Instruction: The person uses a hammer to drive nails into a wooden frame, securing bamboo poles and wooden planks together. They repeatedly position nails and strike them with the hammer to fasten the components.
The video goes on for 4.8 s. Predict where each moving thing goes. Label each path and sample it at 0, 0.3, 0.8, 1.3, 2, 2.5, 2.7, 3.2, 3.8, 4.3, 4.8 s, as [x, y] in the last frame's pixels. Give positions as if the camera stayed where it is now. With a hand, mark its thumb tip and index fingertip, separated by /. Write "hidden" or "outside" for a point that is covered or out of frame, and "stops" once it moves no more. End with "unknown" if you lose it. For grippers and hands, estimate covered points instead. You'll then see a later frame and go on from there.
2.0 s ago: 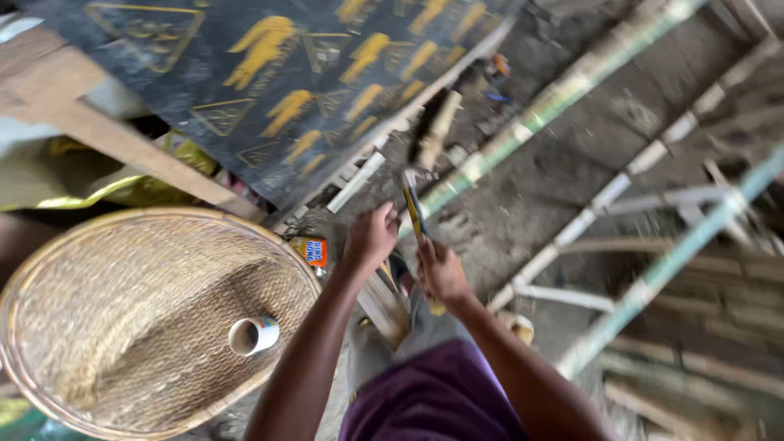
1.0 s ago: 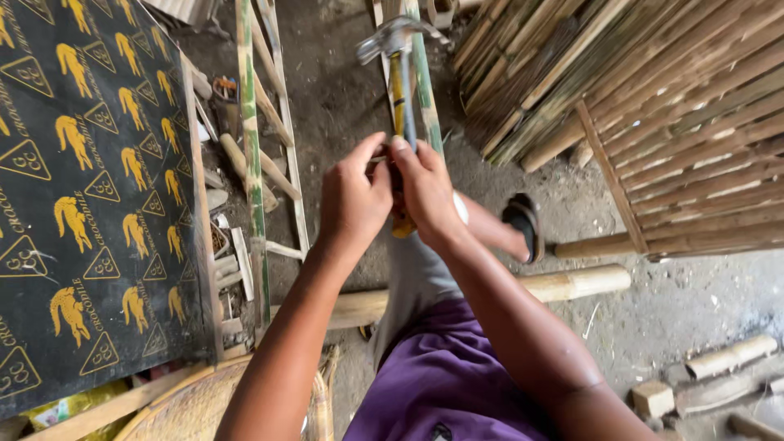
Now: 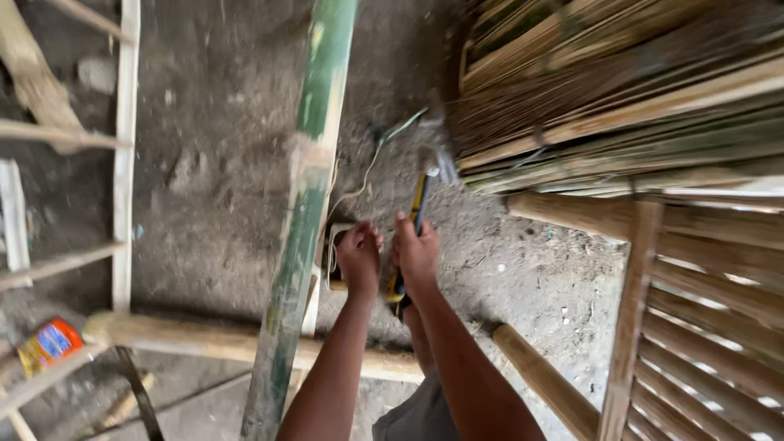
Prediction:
claw hammer with yellow and black handle: [416, 218] [401, 224] [381, 223] [388, 235] outside outside outside outside outside outside outside
left hand: [367, 227]/[371, 223] [358, 255]/[358, 252] [355, 246]/[354, 246] [352, 242]/[352, 243] [230, 394]/[234, 391] outside outside outside outside outside outside
right hand: [400, 214]/[402, 230] [385, 223]/[389, 236] [369, 226]/[373, 236] [373, 237]/[377, 247] outside outside outside outside outside outside outside

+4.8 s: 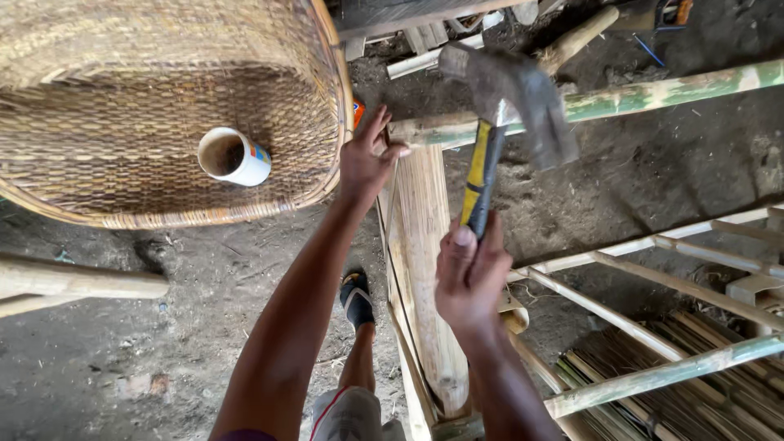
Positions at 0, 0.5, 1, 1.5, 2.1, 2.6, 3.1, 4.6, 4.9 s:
claw hammer with yellow and black handle: [478, 196] [430, 177] [451, 197] [443, 190] [327, 199] [569, 265] outside outside outside
white and blue cup of nails: [234, 157] [234, 157] [234, 157] [234, 157] [234, 153] [467, 221] outside outside outside
left hand: [404, 147]/[382, 105] [404, 143]/[383, 105] [404, 149]/[382, 113] [407, 140]/[376, 99] [258, 166]/[252, 157] [489, 279]/[504, 265] outside outside outside
right hand: [455, 216]/[448, 218] [433, 204]/[433, 220] [440, 212]/[443, 215] [439, 200]/[439, 203] [333, 219]/[336, 236] [573, 295]/[545, 308] outside outside outside

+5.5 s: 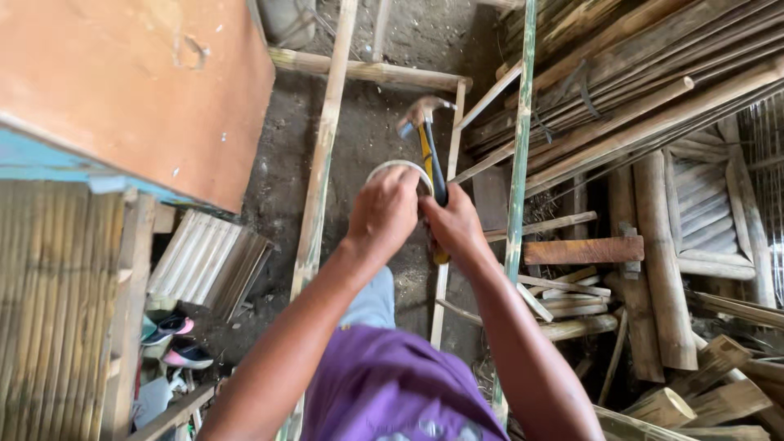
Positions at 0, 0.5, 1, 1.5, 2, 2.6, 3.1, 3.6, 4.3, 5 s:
claw hammer with yellow and black handle: [432, 174] outside outside outside outside outside outside outside outside outside
white and blue cup of nails: [401, 181] outside outside outside outside outside outside outside stops
long bamboo slat: [321, 165] [321, 165] [321, 165] [321, 165] [321, 165] [321, 165] [321, 165] [321, 165] [321, 165] outside
left hand: [409, 190]/[413, 182] outside outside outside outside outside outside outside outside outside
right hand: [423, 198]/[431, 203] outside outside outside outside outside outside outside outside outside

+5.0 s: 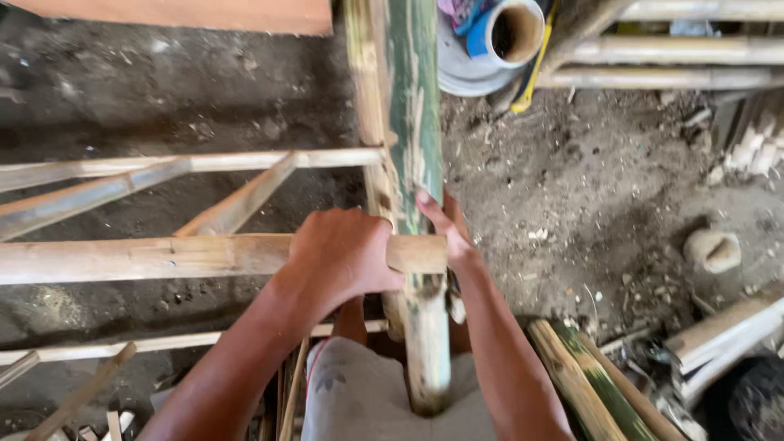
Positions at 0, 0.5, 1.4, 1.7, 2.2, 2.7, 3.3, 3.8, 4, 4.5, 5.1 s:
long bamboo slat: [220, 256] [240, 259] [236, 206] [223, 165] [199, 186] [187, 189] [192, 148] [189, 147] [189, 150] [194, 184] [197, 171]
thick green bamboo pole: [416, 196] [428, 202] [479, 265] [459, 248] [447, 214] [406, 188] [403, 207] [409, 215] [407, 207] [377, 204] [394, 191]
left hand: [388, 282]/[369, 260] [393, 281]/[375, 261] [398, 261]/[389, 232] [391, 213]/[381, 187] [379, 202]/[370, 181] [380, 187]/[365, 149] [384, 180]/[379, 131] [389, 171]/[371, 144] [387, 175]/[372, 154] [376, 185]/[327, 162] [347, 155]/[329, 150]
right hand: [418, 196]/[422, 186] [446, 258]/[444, 235] [492, 303]/[478, 281] [469, 302]/[461, 267] [458, 293]/[450, 265] [412, 285]/[407, 259] [402, 298]/[403, 269] [401, 299]/[399, 269] [400, 283]/[397, 259] [368, 41]/[413, 6] [374, 77]/[404, 48]

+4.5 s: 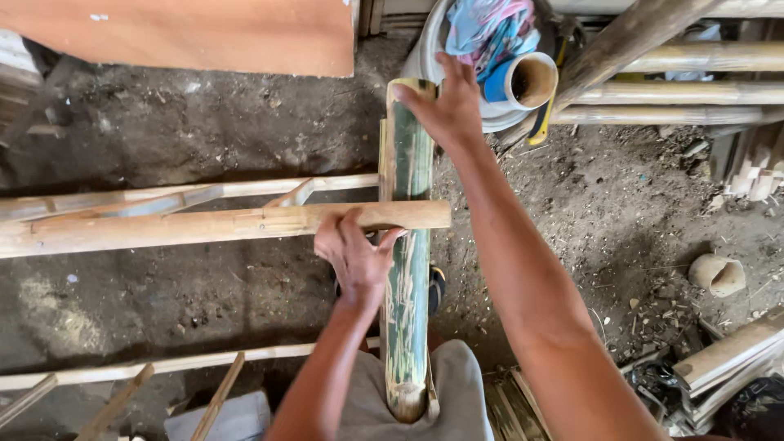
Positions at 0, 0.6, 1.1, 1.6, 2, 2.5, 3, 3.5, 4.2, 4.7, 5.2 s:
long bamboo slat: [227, 227] [240, 201] [244, 204] [204, 139] [253, 133] [218, 104] [206, 99] [227, 116] [249, 117] [225, 123] [232, 111]
thick green bamboo pole: [407, 251] [422, 244] [413, 239] [396, 225] [420, 248] [409, 227] [412, 215] [410, 197] [401, 217] [406, 214] [410, 194]
left hand: [404, 232]/[360, 212] [376, 203]/[358, 198] [379, 192]/[355, 182] [366, 152]/[356, 143] [346, 137]/[347, 132] [350, 123]/[351, 113] [376, 136]/[378, 152] [387, 142]/[396, 112] [381, 152]/[388, 119] [383, 147]/[390, 115] [381, 144]/[388, 115]
right hand: [397, 106]/[436, 74] [402, 135]/[428, 109] [376, 127]/[399, 89] [399, 130]/[397, 95] [419, 142]/[430, 108] [415, 116]/[427, 91] [413, 118]/[425, 94] [426, 130]/[428, 110] [415, 180]/[403, 178] [432, 163]/[419, 162] [418, 124]/[436, 91]

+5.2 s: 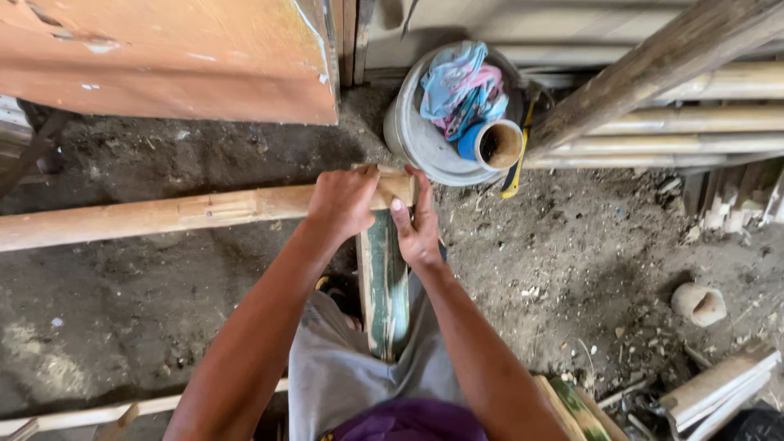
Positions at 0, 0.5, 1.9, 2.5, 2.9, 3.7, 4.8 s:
claw hammer with yellow and black handle: [522, 145] [522, 145] [503, 189] [433, 181] [432, 177] [422, 162] [433, 172]
long bamboo slat: [208, 211] [255, 242] [255, 242] [192, 251] [196, 230] [210, 221] [187, 234]
left hand: [360, 208]/[367, 181] [433, 187]/[443, 151] [424, 144]/[428, 139] [347, 176]/[338, 159] [342, 152]/[335, 136] [352, 166]/[346, 167] [352, 174]/[345, 171]
right hand: [392, 198]/[410, 163] [479, 172]/[477, 159] [480, 208]/[483, 212] [411, 207]/[418, 201] [410, 184]/[418, 186] [406, 188]/[403, 169] [408, 195]/[404, 182]

